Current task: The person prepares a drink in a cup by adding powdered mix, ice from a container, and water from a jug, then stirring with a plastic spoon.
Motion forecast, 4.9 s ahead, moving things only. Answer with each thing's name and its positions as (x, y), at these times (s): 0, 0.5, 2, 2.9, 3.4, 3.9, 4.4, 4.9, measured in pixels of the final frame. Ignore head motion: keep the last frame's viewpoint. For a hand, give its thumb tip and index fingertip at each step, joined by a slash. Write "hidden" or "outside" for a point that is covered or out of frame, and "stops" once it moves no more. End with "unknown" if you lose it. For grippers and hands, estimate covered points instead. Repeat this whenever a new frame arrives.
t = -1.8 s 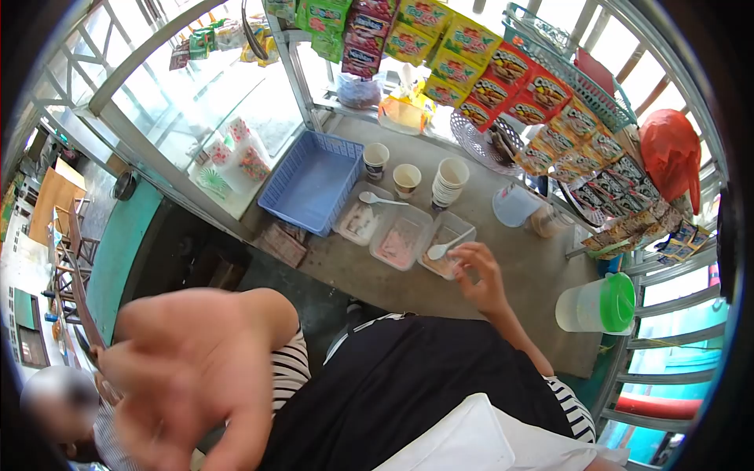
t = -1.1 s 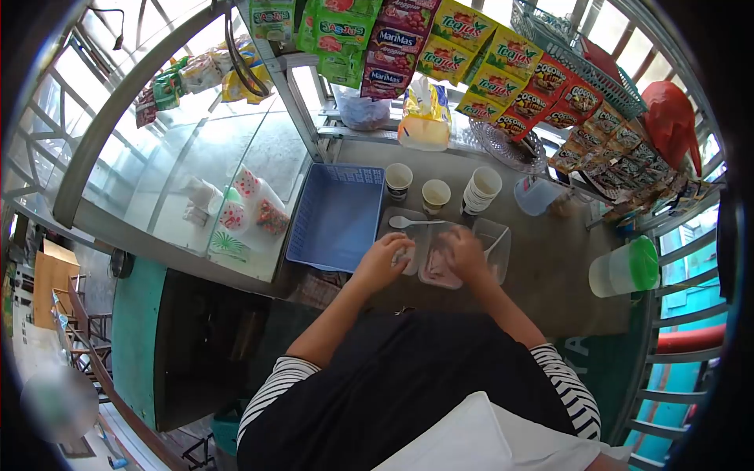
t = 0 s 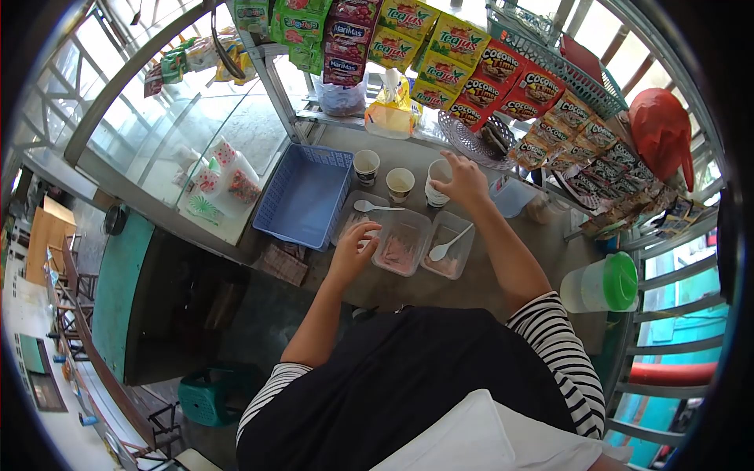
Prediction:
printed paper cup: (441, 172) (439, 180) (463, 219) (437, 228) (457, 166) (444, 184) (434, 175) (436, 169)
left hand: (376, 240)/(378, 227) (392, 263)/(392, 248) (469, 231)/(453, 187) (432, 255)/(415, 215) (366, 240)/(360, 213) (351, 220)/(346, 196) (275, 222)/(266, 213) (169, 230)/(171, 229)
right hand: (434, 182)/(446, 154) (444, 191)/(437, 165) (457, 245)/(467, 200) (431, 244)/(442, 197) (446, 173)/(465, 145) (431, 194)/(448, 165) (423, 189)/(440, 158) (426, 189)/(450, 154)

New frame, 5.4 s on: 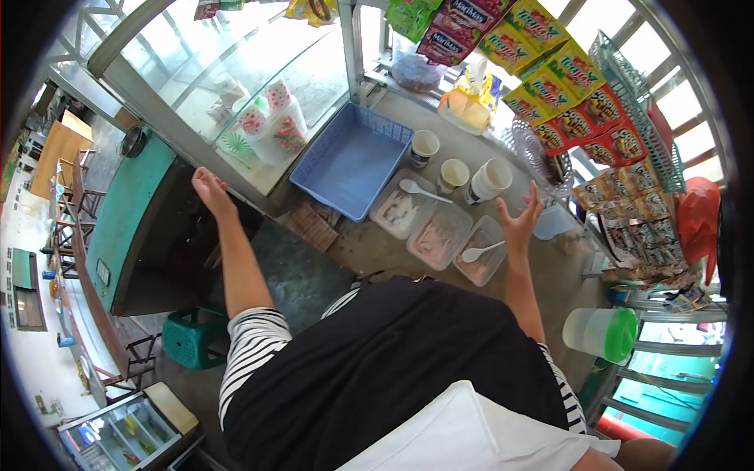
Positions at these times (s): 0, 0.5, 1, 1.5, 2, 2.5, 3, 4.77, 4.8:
sliding glass cabinet door: hidden (160, 129) (147, 124) (147, 111) (141, 125) (140, 123) (151, 127) hidden hidden
stack of red-patterned plastic cups: (260, 134) (260, 134) (260, 134) (260, 134) (260, 134) (260, 134) (260, 134) (314, 183) (359, 188)
left hand: (203, 169)/(204, 166) (198, 164)/(191, 155) (187, 162)/(175, 143) (177, 149)/(161, 132) (165, 139)/(152, 124) (159, 135)/(147, 120) (240, 148)/(231, 145) (356, 177)/(350, 152) (393, 183)/(383, 154)
right hand: (499, 201)/(533, 182) (486, 194)/(513, 173) (482, 172)/(510, 158) (475, 164)/(501, 149) (409, 153)/(415, 133) (323, 147)/(317, 132) (292, 151)/(286, 133) (495, 235)/(500, 220) (504, 242)/(509, 228)

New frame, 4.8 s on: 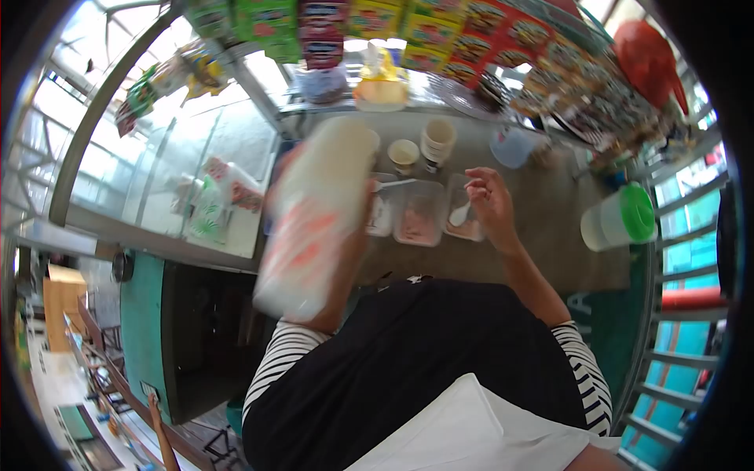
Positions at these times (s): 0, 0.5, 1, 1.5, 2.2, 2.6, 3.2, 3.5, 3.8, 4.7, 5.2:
stack of red-patterned plastic cups: (318, 212) (568, 207) (561, 193) (486, 146) (474, 150) stops
red-patterned plastic cup: hidden (587, 206) (608, 188) (612, 177) (547, 196) (461, 228) (397, 233) (375, 226) (373, 219) (349, 217) (371, 215)
white plastic spoon: (461, 213) (461, 213) (461, 213) (461, 213) (461, 213) (461, 213) (460, 211) (463, 217) (469, 217) (467, 223) (485, 219)
left hand: (345, 192)/(323, 172) (555, 227)/(561, 183) (554, 215)/(549, 177) (498, 160)/(472, 134) (526, 195)/(491, 170) (483, 236)/(465, 220) (419, 237)/(397, 220) (396, 236)/(377, 214) (393, 230)/(379, 211) (366, 224)/(357, 209) (383, 222)/(373, 206)
right hand: (470, 189)/(468, 174) (579, 205)/(588, 193) (613, 184)/(614, 174) (620, 184)/(621, 175) (559, 206)/(552, 191) (503, 249)/(493, 244) (474, 210)/(470, 197) (474, 222)/(473, 211) (481, 222)/(480, 220) (477, 230)/(478, 228) (499, 224)/(496, 224)

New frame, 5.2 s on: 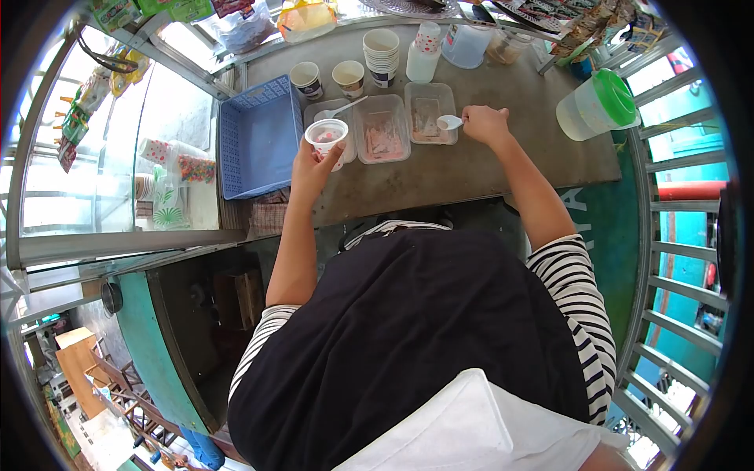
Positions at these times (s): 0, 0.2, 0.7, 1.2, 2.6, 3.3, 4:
red-patterned plastic cup: (326, 140) (343, 136) (374, 128) (374, 124) (351, 129) (353, 135) (387, 118)
white plastic spoon: (454, 121) (461, 121) (442, 96) (380, 106) (429, 119) (430, 127) (438, 92)
left hand: (340, 142)/(326, 131) (355, 141)/(341, 128) (382, 145)/(366, 117) (385, 142)/(365, 103) (363, 145)/(345, 112) (362, 153)/(347, 121) (393, 136)/(381, 104)
right hand: (470, 121)/(466, 123) (477, 120)/(474, 122) (458, 95)/(457, 95) (406, 101)/(406, 101) (448, 114)/(450, 113) (445, 126)/(447, 124) (457, 93)/(459, 92)

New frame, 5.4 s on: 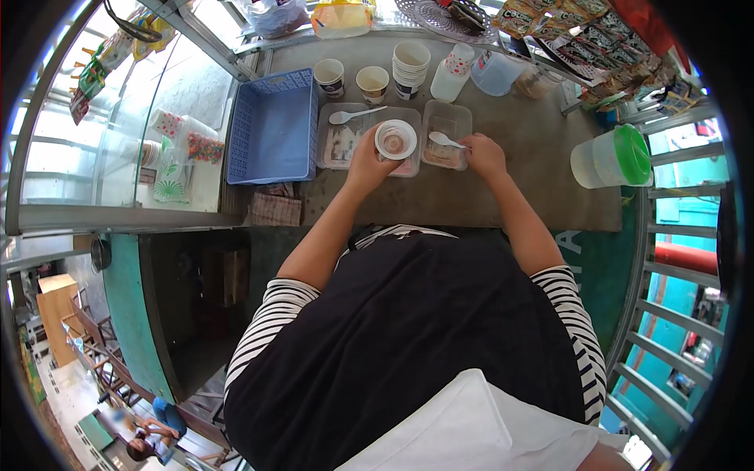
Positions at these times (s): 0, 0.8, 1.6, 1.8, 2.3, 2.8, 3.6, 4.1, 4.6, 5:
red-patterned plastic cup: (395, 140) (491, 137) (512, 178) (508, 176) (512, 172) (503, 172) stops
white plastic spoon: (447, 141) (538, 160) stops
water jug with green lid: (611, 158) (611, 158) (606, 151) (606, 151) (581, 147) (561, 154) (553, 157) (555, 155) stops
left hand: (405, 157)/(391, 125) (497, 152)/(475, 117) (515, 195)/(505, 167) (511, 193)/(500, 163) (514, 186)/(505, 159) (505, 189)/(496, 165) (496, 188)/(490, 164) stops
right hand: (465, 149)/(461, 143) (611, 176)/(616, 172) (634, 156)/(635, 147) (642, 154)/(635, 146) (617, 131)/(602, 122) (593, 130)/(575, 119) (571, 133)/(559, 123) (577, 130)/(564, 121) (574, 132)/(561, 122) (582, 129)/(567, 119)

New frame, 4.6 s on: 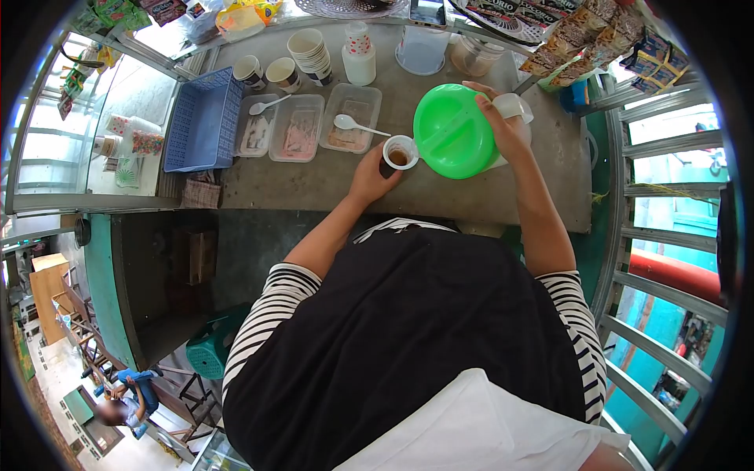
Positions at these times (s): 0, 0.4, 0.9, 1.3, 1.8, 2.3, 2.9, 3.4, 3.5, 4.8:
white plastic spoon: (357, 126) (357, 126) (357, 126) (379, 134) (357, 97) (390, 116) (433, 146) (410, 157) (411, 155) (408, 142)
water jug with green lid: (464, 131) (470, 127) (493, 121) (536, 123) (543, 129) stops
left hand: (401, 170)/(391, 141) (401, 170)/(389, 141) (378, 166)/(379, 141) (374, 134)/(377, 124) (363, 98)/(354, 94) (392, 110)/(387, 99) (415, 174)/(396, 119) (404, 168)/(394, 143) stops
right hand: (477, 96)/(466, 88) (487, 91)/(473, 83) (533, 92)/(514, 82) (584, 111)/(568, 103) (597, 131)/(584, 119) (472, 153)/(483, 128) (440, 126)/(434, 127) (416, 157)/(413, 155) (417, 159)/(414, 158) (416, 149)/(413, 149)

